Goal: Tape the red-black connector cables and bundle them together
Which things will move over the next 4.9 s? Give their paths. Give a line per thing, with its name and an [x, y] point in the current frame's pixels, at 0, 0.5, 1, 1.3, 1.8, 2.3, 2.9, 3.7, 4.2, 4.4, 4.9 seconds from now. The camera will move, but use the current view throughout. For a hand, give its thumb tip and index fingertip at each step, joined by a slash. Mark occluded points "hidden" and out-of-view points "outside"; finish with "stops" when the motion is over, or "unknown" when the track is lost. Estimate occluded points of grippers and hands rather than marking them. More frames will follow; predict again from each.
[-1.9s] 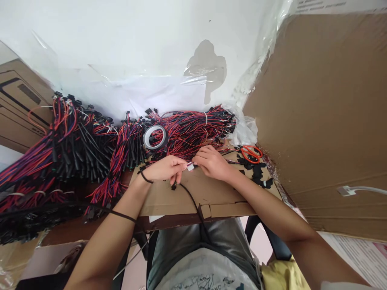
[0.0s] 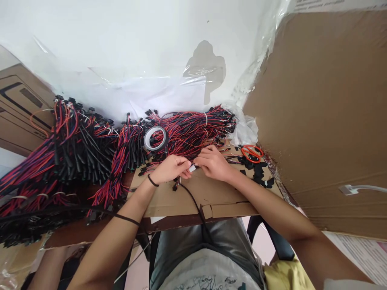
left hand: [197, 164]/[191, 171] [189, 164]/[195, 163] [194, 162]/[191, 167] [193, 161]/[191, 166] [191, 170]/[190, 175] [193, 166]/[191, 173] [190, 164]/[188, 170] [193, 161]/[192, 166] [194, 164]/[190, 168] [193, 162]/[188, 170] [185, 170]/[178, 177]
right hand: [200, 161]/[197, 166] [199, 159]/[196, 163] [197, 160]/[196, 163] [198, 160]/[193, 163] [195, 167]/[191, 168] [194, 166]/[191, 167] [196, 160]/[192, 164] [198, 158]/[195, 161] [196, 160]/[195, 165] [195, 162]/[194, 167] [199, 169]/[198, 175]

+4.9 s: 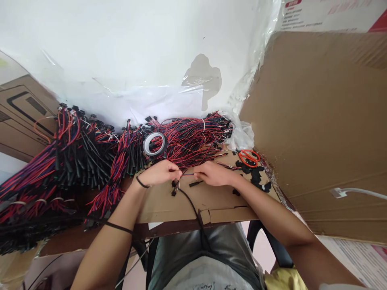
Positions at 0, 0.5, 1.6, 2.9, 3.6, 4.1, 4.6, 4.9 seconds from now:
roll of black tape: [155, 144] [155, 144] [155, 139] [188, 151] [188, 152] [190, 153] [187, 152] [181, 152]
left hand: [184, 174]/[177, 182] [167, 175]/[164, 181] [166, 148]/[166, 147] [194, 167]/[198, 161] [194, 167]/[198, 161] [194, 167]/[197, 163] [188, 164]/[194, 159] [187, 160]/[189, 157]
right hand: [197, 174]/[196, 180] [207, 172]/[206, 178] [196, 169]/[196, 166] [200, 155]/[202, 153] [200, 154]/[201, 152] [202, 152]/[203, 155] [202, 153]/[205, 158] [199, 154]/[201, 159]

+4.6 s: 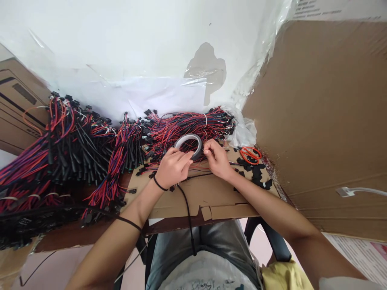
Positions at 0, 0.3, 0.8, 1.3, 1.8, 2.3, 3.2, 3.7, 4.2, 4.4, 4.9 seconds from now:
roll of black tape: [189, 147] [183, 147] [182, 149] [183, 149] [163, 135] [158, 138] stops
red-black connector cable: [198, 169] [198, 169] [198, 169] [198, 169] [198, 169] [198, 169] [198, 169] [193, 169] [186, 169] [188, 169] [194, 162]
small piece of tape: hidden hidden hidden [199, 153] [208, 142] [201, 155] [195, 159] [199, 153] [189, 168] [195, 162] [206, 147]
left hand: [190, 160]/[195, 155] [188, 156]/[190, 153] [190, 155]/[190, 157] [196, 159]/[192, 159] [179, 149]/[177, 145] [187, 154]/[191, 150] [193, 157]/[192, 159] [174, 168]/[175, 171] [187, 170]/[183, 172] [189, 177]/[182, 177] [193, 164]/[191, 170]
right hand: [205, 149]/[207, 155] [201, 150]/[203, 156] [198, 153]/[195, 153] [198, 154]/[198, 157] [210, 141]/[210, 141] [201, 158]/[197, 141] [195, 160]/[193, 159] [201, 152]/[202, 157] [188, 170]/[188, 174] [196, 160]/[198, 164] [205, 147]/[210, 151]

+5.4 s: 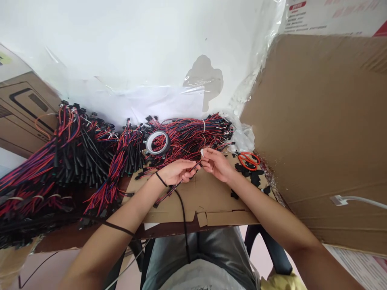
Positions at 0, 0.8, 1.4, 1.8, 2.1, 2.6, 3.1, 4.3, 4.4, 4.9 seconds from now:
small piece of tape: [203, 153] [201, 152] [194, 160] [195, 161] [196, 161] [198, 164] [198, 165] [197, 171] [196, 170] [196, 166]
right hand: [201, 152]/[206, 156] [201, 151]/[204, 155] [195, 159]/[196, 165] [194, 159]/[197, 164] [195, 161]/[198, 165] [205, 156]/[197, 153] [205, 159]/[198, 163] [199, 165]/[199, 168] [200, 164]/[199, 167] [203, 164]/[198, 167]

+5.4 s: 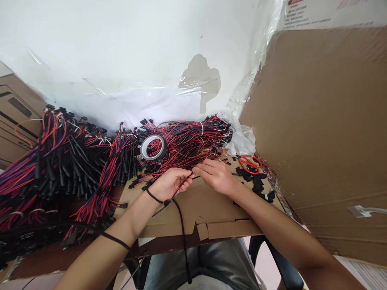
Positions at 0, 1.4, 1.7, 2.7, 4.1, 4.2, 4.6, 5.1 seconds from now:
red-black connector cable: [192, 173] [191, 174] [192, 171] [187, 166] [103, 164] [100, 168] [109, 165] [109, 162]
left hand: [192, 174]/[192, 178] [195, 176]/[191, 182] [194, 176]/[192, 177] [192, 169]/[189, 176] [80, 211]/[94, 195] [76, 213]/[88, 198] [87, 205]/[95, 195] [92, 201]/[95, 200]
right hand: [198, 172]/[194, 172] [197, 173]/[191, 173] [197, 171]/[194, 171] [196, 170]/[189, 168] [122, 129]/[122, 135] [112, 134]/[114, 139] [121, 137]/[123, 134] unknown

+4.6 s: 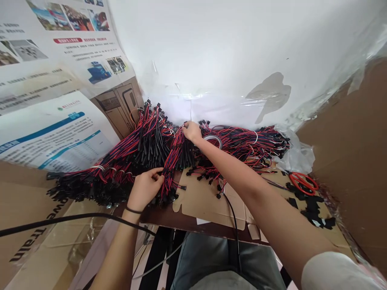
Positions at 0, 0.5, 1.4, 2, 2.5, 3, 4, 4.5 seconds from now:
red-black connector cable: hidden hidden [248, 173] [249, 175] [249, 162] [254, 168] [251, 162] [252, 159]
left hand: [163, 176]/[164, 170] [167, 174]/[164, 174] [231, 175]/[230, 174] [228, 159]/[227, 161] [228, 154]/[228, 156] [242, 168]/[236, 167] [235, 156]/[230, 160] [235, 154]/[233, 159]

